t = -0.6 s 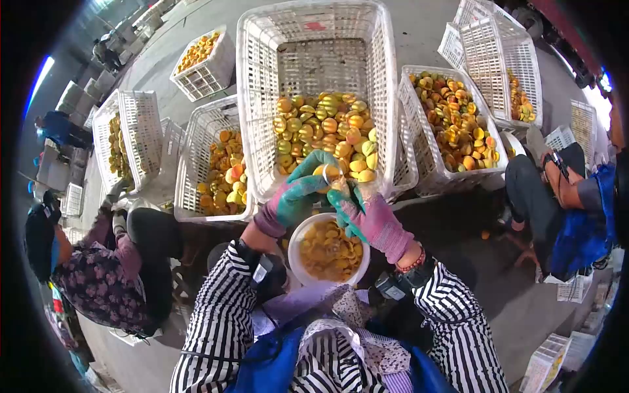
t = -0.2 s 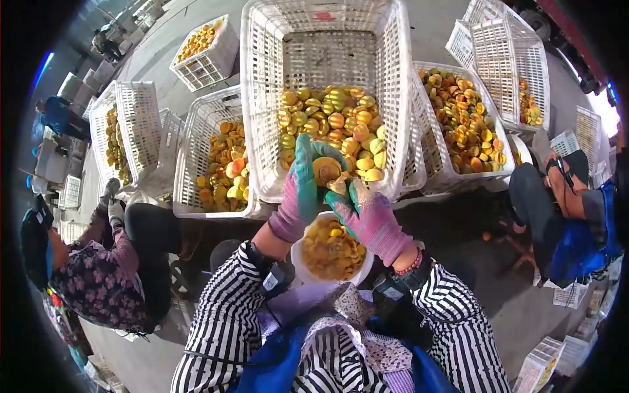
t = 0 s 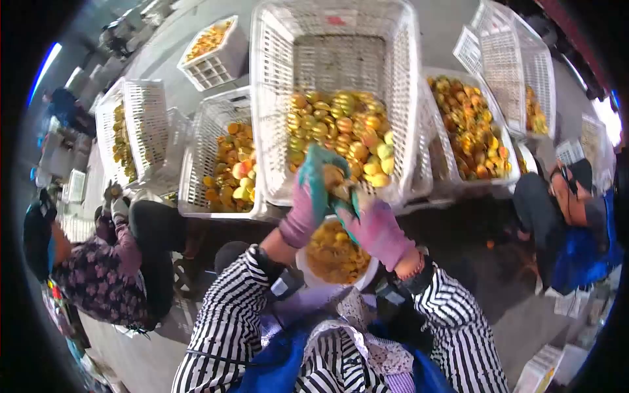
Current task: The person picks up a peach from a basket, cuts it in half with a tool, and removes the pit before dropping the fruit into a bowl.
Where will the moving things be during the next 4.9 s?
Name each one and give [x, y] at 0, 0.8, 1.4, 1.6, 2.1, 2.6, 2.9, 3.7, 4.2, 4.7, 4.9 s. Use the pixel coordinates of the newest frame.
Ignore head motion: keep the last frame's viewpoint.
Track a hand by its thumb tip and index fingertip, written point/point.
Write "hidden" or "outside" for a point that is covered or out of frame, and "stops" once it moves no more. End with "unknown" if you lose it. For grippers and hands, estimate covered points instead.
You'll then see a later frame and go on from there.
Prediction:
small pitting knife: [343, 191] [334, 244] [367, 252] [376, 244] [391, 208] [364, 193] [349, 194] [331, 254] [351, 251] [380, 218] [394, 206]
yellow peach half: [332, 176] [327, 231] hidden hidden hidden hidden hidden hidden hidden hidden hidden
yellow peach half: hidden hidden hidden hidden [366, 137] [355, 177] [341, 178] [336, 235] hidden hidden hidden
left hand: [327, 166]/[342, 170] [324, 190]/[343, 227] [272, 143]/[256, 129] [363, 136]/[359, 119] [359, 119]/[371, 125] [334, 156]/[364, 164] [321, 158]/[354, 168] [339, 208]/[350, 230] [241, 156]/[242, 153] [361, 155]/[356, 143] [359, 139]/[362, 134]
right hand: [345, 220]/[349, 205] [341, 240]/[342, 263] [355, 265]/[366, 251] [364, 261]/[371, 242] [388, 225]/[397, 210] [358, 209]/[373, 192] [341, 215]/[343, 204] [337, 250]/[337, 273] [343, 265]/[354, 256] [378, 236]/[382, 216] [391, 223]/[397, 204]

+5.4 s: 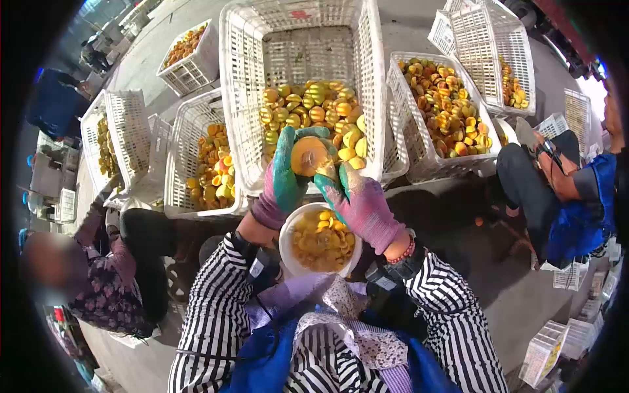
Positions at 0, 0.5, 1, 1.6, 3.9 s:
small pitting knife: [327, 169] [301, 176] [314, 221] [322, 240] [305, 190]
yellow peach half: [310, 156] [292, 157] [307, 200] hidden hidden
left hand: [288, 132]/[324, 135] [294, 151]/[300, 148] [306, 175]/[320, 184] [211, 148]/[204, 140] [279, 168]/[301, 161]
right hand: [323, 186]/[340, 167] [299, 194]/[300, 177] [323, 231]/[321, 235] [315, 253]/[324, 232] [303, 210]/[293, 212]

